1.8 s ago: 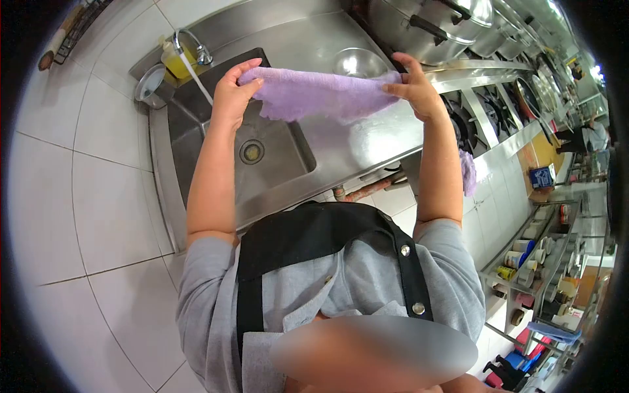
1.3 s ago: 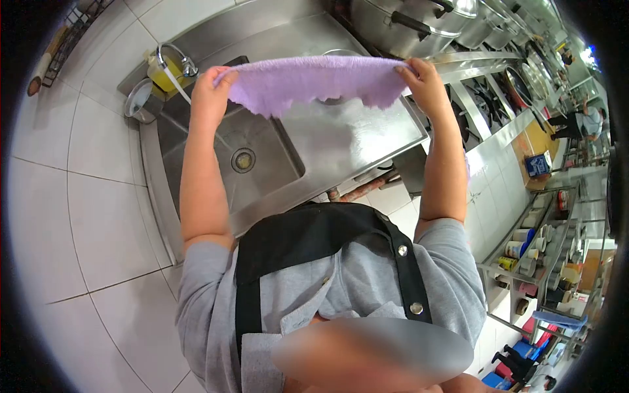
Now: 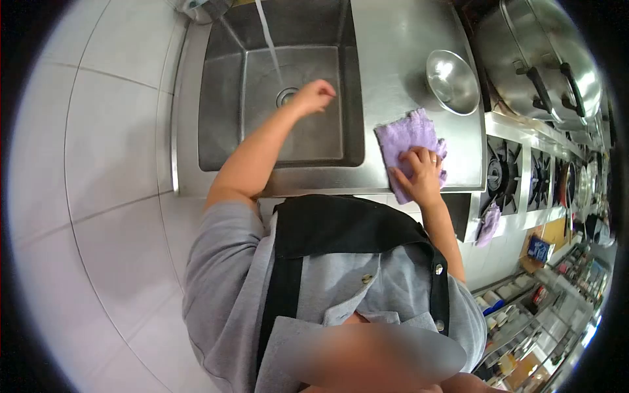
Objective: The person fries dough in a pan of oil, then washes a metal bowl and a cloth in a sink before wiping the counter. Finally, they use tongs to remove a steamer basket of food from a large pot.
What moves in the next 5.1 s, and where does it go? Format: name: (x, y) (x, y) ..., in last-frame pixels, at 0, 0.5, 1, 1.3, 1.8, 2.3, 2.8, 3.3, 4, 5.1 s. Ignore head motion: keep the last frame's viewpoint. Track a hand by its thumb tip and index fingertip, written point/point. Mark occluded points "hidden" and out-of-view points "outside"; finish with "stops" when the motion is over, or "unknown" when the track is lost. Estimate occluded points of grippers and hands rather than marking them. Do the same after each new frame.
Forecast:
purple cleaning cloth: (411, 152) (420, 131) (424, 139) (424, 139) (424, 139) (424, 139) (424, 139) (424, 139) (420, 132) (394, 18)
small steel bowl: (452, 83) (452, 83) (452, 83) (452, 83) (452, 83) (452, 83) (452, 83) (452, 83) (452, 83) (254, 114)
metal sink strainer: (288, 98) (288, 98) (293, 103) (293, 110) (409, 260) (338, 382) (336, 340) (378, 175) (294, 103) (291, 102)
left hand: (328, 99)/(332, 98) (283, 110)/(274, 109) (287, 109)/(284, 106) (286, 110)/(286, 105) (418, 238)/(437, 239) (392, 320)/(401, 321) (395, 308)/(406, 311) (367, 152)/(380, 141) (291, 97)/(288, 94) (231, 140)/(229, 132)
right hand: (399, 169)/(408, 161) (401, 147)/(411, 141) (375, 184)/(381, 182) (379, 201)/(386, 199) (422, 279)/(422, 259) (334, 386)/(342, 380) (329, 336)/(336, 336) (415, 222)/(430, 200) (402, 128)/(421, 115) (375, 11)/(392, 4)

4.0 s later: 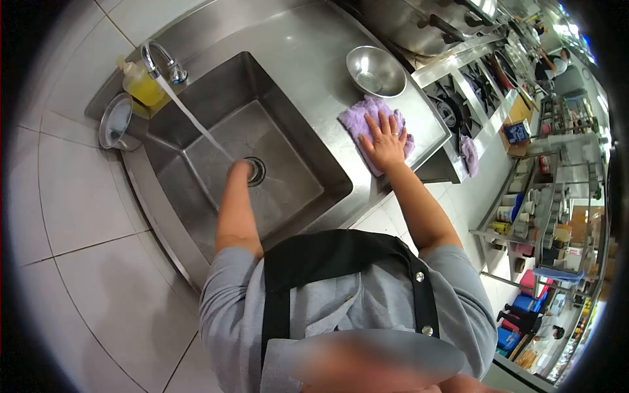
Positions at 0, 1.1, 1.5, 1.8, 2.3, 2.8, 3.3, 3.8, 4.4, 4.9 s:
purple cleaning cloth: (375, 130) (293, 47) (251, 39) (223, 55) (360, 72) (350, 159) (411, 102) stops
small steel bowl: (376, 72) (242, 209) (232, 206) (193, 190) (174, 119) (169, 137) (222, 109) (373, 94) (371, 99) (371, 99)
left hand: (247, 167)/(242, 166) (237, 241)/(230, 235) (223, 239)/(208, 234) (168, 181)/(165, 177) (154, 103)/(159, 94) (152, 113)/(163, 99) (200, 150)/(217, 122) (364, 108)/(346, 90) unknown
right hand: (362, 138)/(369, 116) (276, 50)/(285, 34) (232, 43)/(239, 32) (220, 53)/(217, 51) (365, 79)/(358, 67) (351, 177)/(342, 154) (406, 108)/(415, 91) (416, 123)/(418, 92) (448, 127)/(444, 119) (551, 81)/(568, 76)

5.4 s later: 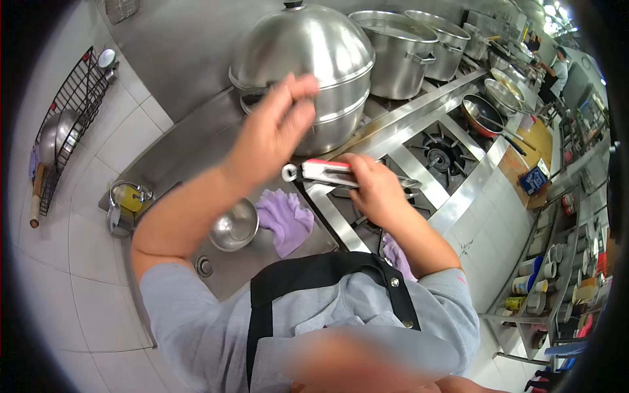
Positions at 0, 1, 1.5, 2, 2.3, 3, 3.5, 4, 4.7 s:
red-handled metal tongs: (349, 176) (350, 69) (349, 28) (322, 31) (318, 37) (373, 10) (570, 212) hidden hidden
domed steel steamer lid: (301, 47) (251, 46) (225, 47) (227, 51) (223, 50) (237, 44) (311, 52) (292, 45) (292, 45)
bamboo basket of yellow dumplings: hidden (295, 86) (295, 86) (295, 86) (294, 86) (325, 41) (497, 196) (541, 339) (564, 321)

